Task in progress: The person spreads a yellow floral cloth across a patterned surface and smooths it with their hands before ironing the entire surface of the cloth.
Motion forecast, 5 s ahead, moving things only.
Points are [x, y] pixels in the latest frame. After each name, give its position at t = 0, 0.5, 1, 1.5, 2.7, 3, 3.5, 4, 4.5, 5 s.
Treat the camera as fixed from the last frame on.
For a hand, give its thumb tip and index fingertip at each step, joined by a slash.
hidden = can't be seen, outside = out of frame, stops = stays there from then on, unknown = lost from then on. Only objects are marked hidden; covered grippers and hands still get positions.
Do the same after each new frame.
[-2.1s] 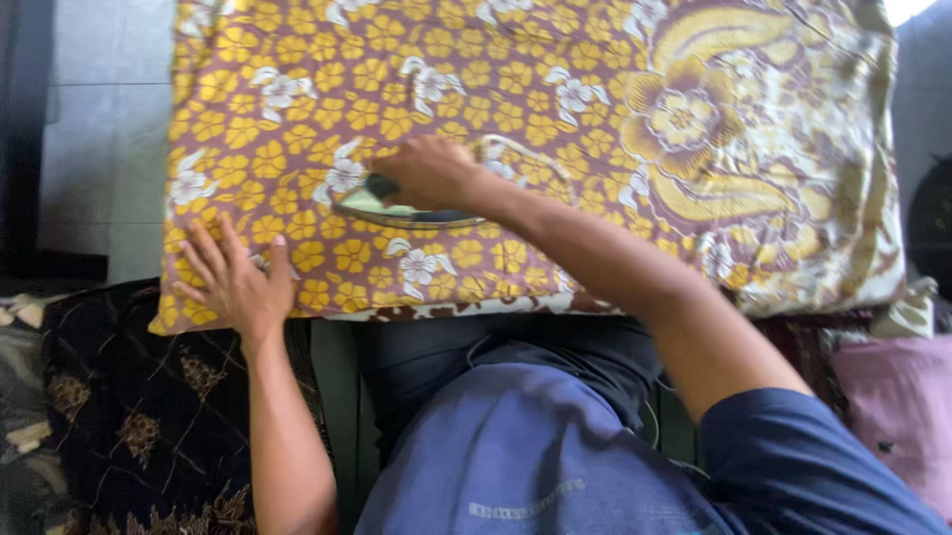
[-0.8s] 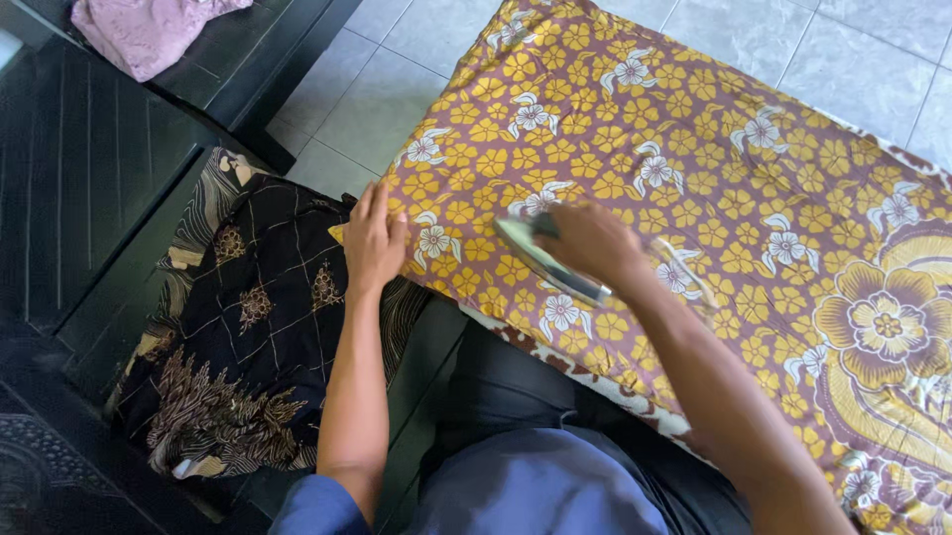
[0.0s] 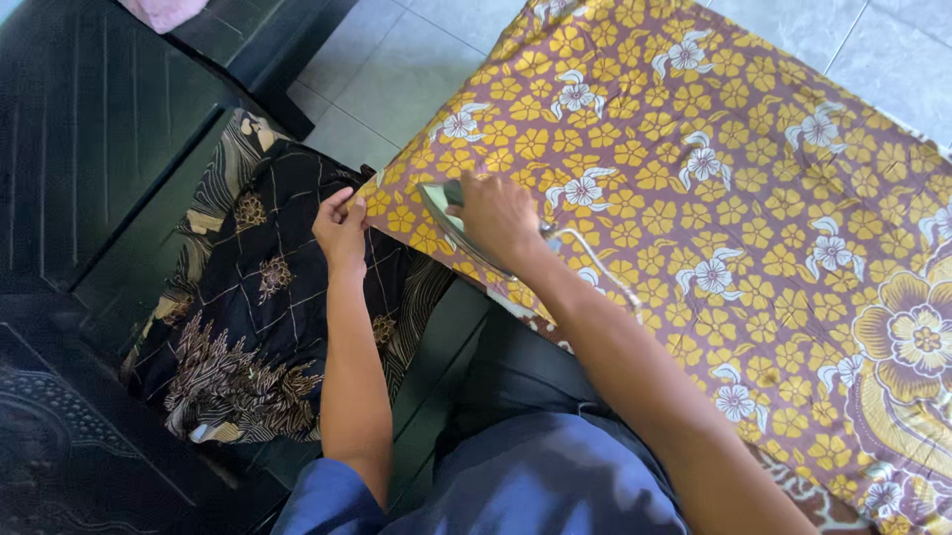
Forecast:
green clothes iron: [473, 226] [531, 279] [458, 225] [516, 274] [518, 278] [644, 331] [594, 266] [597, 259] [768, 365] [567, 215]
left hand: [361, 200]/[351, 191] [356, 203]/[342, 191] [357, 207]/[346, 198] [340, 208]/[326, 198] [377, 201]/[358, 179] [488, 186]/[461, 148] [470, 179]/[446, 143] [475, 182]/[444, 143] [482, 184]/[449, 143] [475, 178]/[449, 141]
right hand: [445, 210]/[472, 190] [516, 264]/[540, 243] [427, 211]/[450, 190] [499, 260]/[517, 240] [494, 276]/[507, 242] [638, 325]/[653, 307] [596, 248]/[605, 228] [580, 243]/[595, 224] [766, 352]/[785, 340] [547, 203]/[565, 187]

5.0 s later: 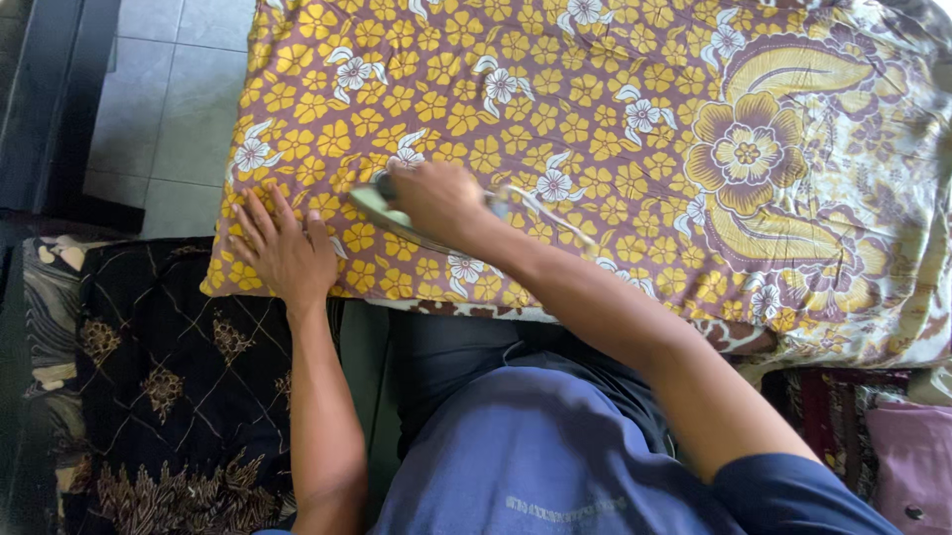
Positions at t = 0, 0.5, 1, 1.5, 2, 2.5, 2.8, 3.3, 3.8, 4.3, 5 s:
green clothes iron: [416, 211] [471, 208] [598, 220] [388, 178] [439, 175] [635, 207] [620, 216] [403, 213] [461, 229] [469, 235] [367, 266]
left hand: [311, 212]/[267, 184] [311, 215]/[265, 189] [312, 214]/[264, 186] [316, 217]/[269, 191] [315, 221]/[266, 195] [316, 218]/[268, 190] [316, 216]/[269, 190] [328, 223]/[283, 199] [309, 219]/[268, 192] [270, 225]/[224, 207] [253, 242]/[233, 219]
right hand: [389, 209]/[403, 184] [444, 205]/[461, 175] [589, 211]/[603, 189] [352, 169]/[372, 140] [407, 155]/[432, 139] [621, 188]/[634, 174] [608, 210]/[621, 187] [373, 205]/[391, 175] [436, 225]/[446, 196] [452, 227]/[467, 202] [342, 259]/[358, 233]

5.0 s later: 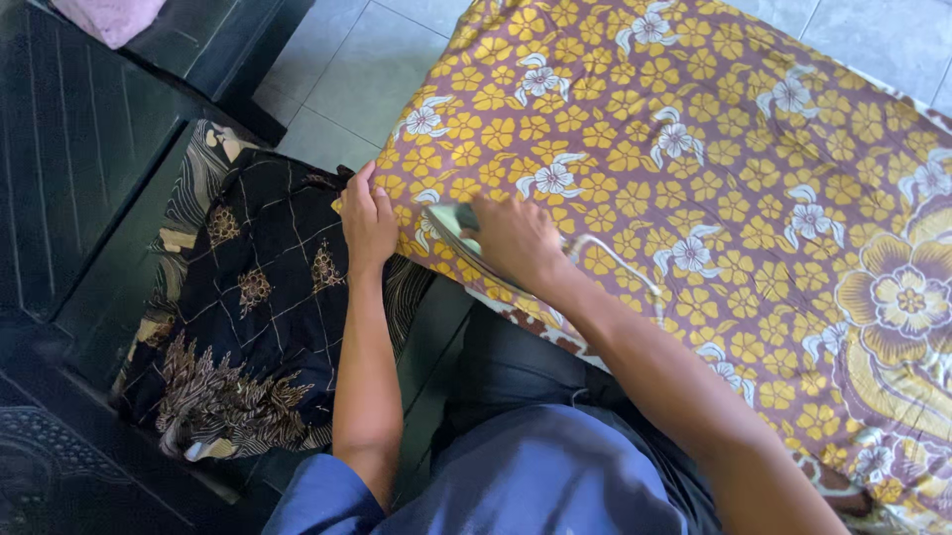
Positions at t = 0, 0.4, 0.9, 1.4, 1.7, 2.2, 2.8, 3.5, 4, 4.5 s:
green clothes iron: [479, 244] [526, 281] [462, 240] [583, 309] [610, 318] [517, 231] [751, 377] [653, 296] [753, 367] [759, 360]
left hand: [380, 188]/[370, 162] [380, 186]/[366, 157] [382, 182]/[371, 157] [439, 186]/[408, 148] [444, 184]/[415, 144] [437, 181]/[409, 143] [449, 183]/[420, 145] [587, 258]/[583, 212] [593, 260]/[574, 208] [599, 261]/[579, 207]
right hand: [461, 229]/[482, 211] [519, 278]/[543, 256] [439, 229]/[460, 209] [584, 298]/[589, 279] [607, 310]/[626, 293] [498, 208]/[522, 195] [747, 360]/[764, 345] [653, 276]/[669, 271] [755, 340]/[781, 341] [759, 338]/[781, 336]

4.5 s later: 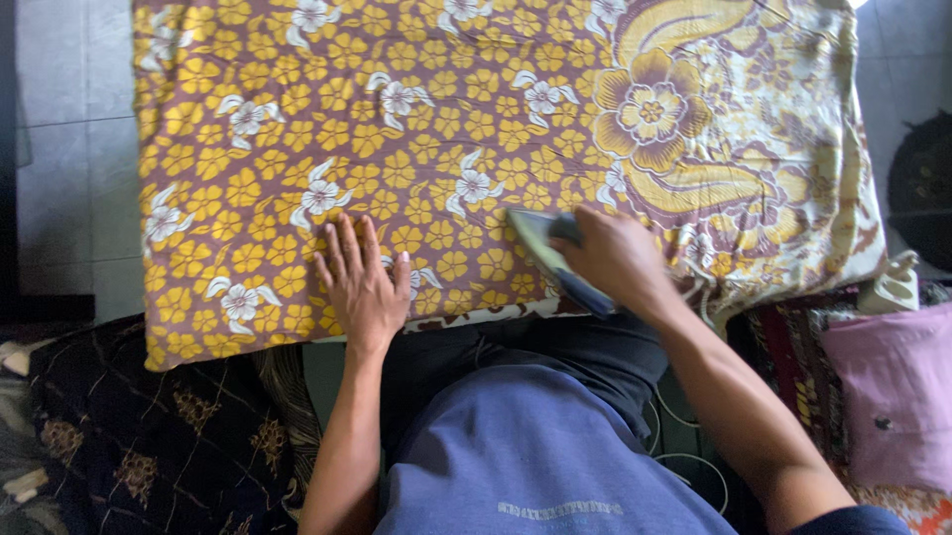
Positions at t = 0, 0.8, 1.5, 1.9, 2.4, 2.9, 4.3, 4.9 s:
green clothes iron: [565, 259] [511, 181] [461, 149] [440, 141] [462, 171] [407, 132] [352, 202] [303, 156]
left hand: [404, 251]/[360, 214] [402, 255]/[352, 218] [399, 255]/[353, 222] [397, 259]/[351, 224] [395, 254]/[346, 223] [392, 259]/[345, 226] [250, 229]/[188, 210] [253, 228]/[193, 213]
right hand: [552, 242]/[572, 228] [499, 167]/[516, 151] [442, 122]/[467, 115] [411, 110]/[430, 75] [440, 144]/[462, 120] [381, 99]/[399, 71] [319, 184]/[338, 158] [265, 132]/[285, 109]

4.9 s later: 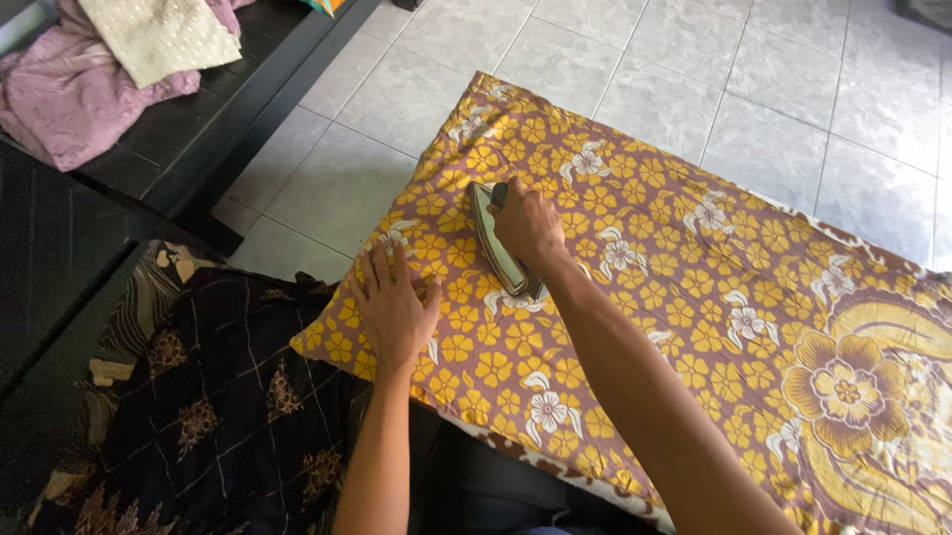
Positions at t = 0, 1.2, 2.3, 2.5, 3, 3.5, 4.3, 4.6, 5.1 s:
green clothes iron: [507, 238] [493, 214] [448, 218] [448, 199] [456, 269] [420, 232] [373, 275] [405, 314] [445, 357]
left hand: [436, 279]/[394, 243] [441, 274]/[398, 236] [439, 273]/[384, 238] [439, 278]/[385, 242] [415, 278]/[378, 254] [373, 305]/[334, 284] [353, 312]/[326, 294] [345, 316]/[326, 295] [294, 331]/[315, 290]
right hand: [490, 206]/[513, 194] [474, 184]/[496, 167] [431, 194]/[453, 174] [431, 170]/[453, 152] [438, 243]/[453, 230] [398, 207]/[424, 185] [343, 269]/[363, 245] [382, 307]/[398, 277] [439, 345]/[435, 317]

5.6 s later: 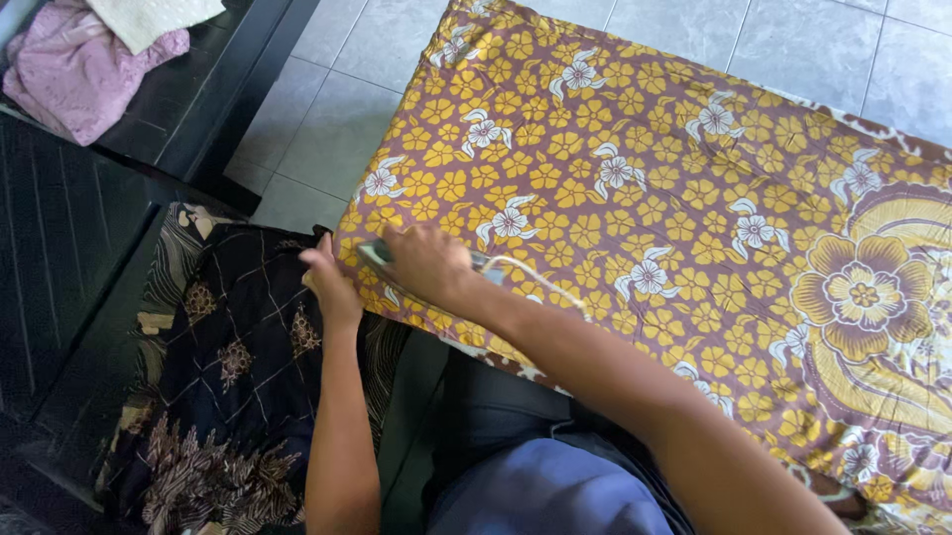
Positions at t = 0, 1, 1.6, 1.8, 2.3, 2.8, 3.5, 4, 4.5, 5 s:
green clothes iron: [411, 267] [491, 245] [496, 216] [499, 182] [616, 216] [562, 151] [500, 237] [546, 143] [601, 144] [608, 81]
left hand: [298, 257]/[328, 229] [419, 223]/[381, 192] [436, 226]/[386, 191] [435, 229]/[384, 194] [430, 230]/[379, 196] [431, 227]/[382, 195] [419, 209]/[389, 176] [443, 209]/[399, 174] [524, 146]/[484, 106] [532, 158]/[490, 119]
right hand: [387, 263]/[397, 240] [467, 220]/[489, 205] [476, 191]/[494, 174] [481, 156]/[503, 143] [606, 187]/[632, 177] [549, 118]/[576, 104] [484, 219]/[498, 203] [530, 112]/[557, 97] [590, 114]/[616, 102] [604, 41]/[633, 41]

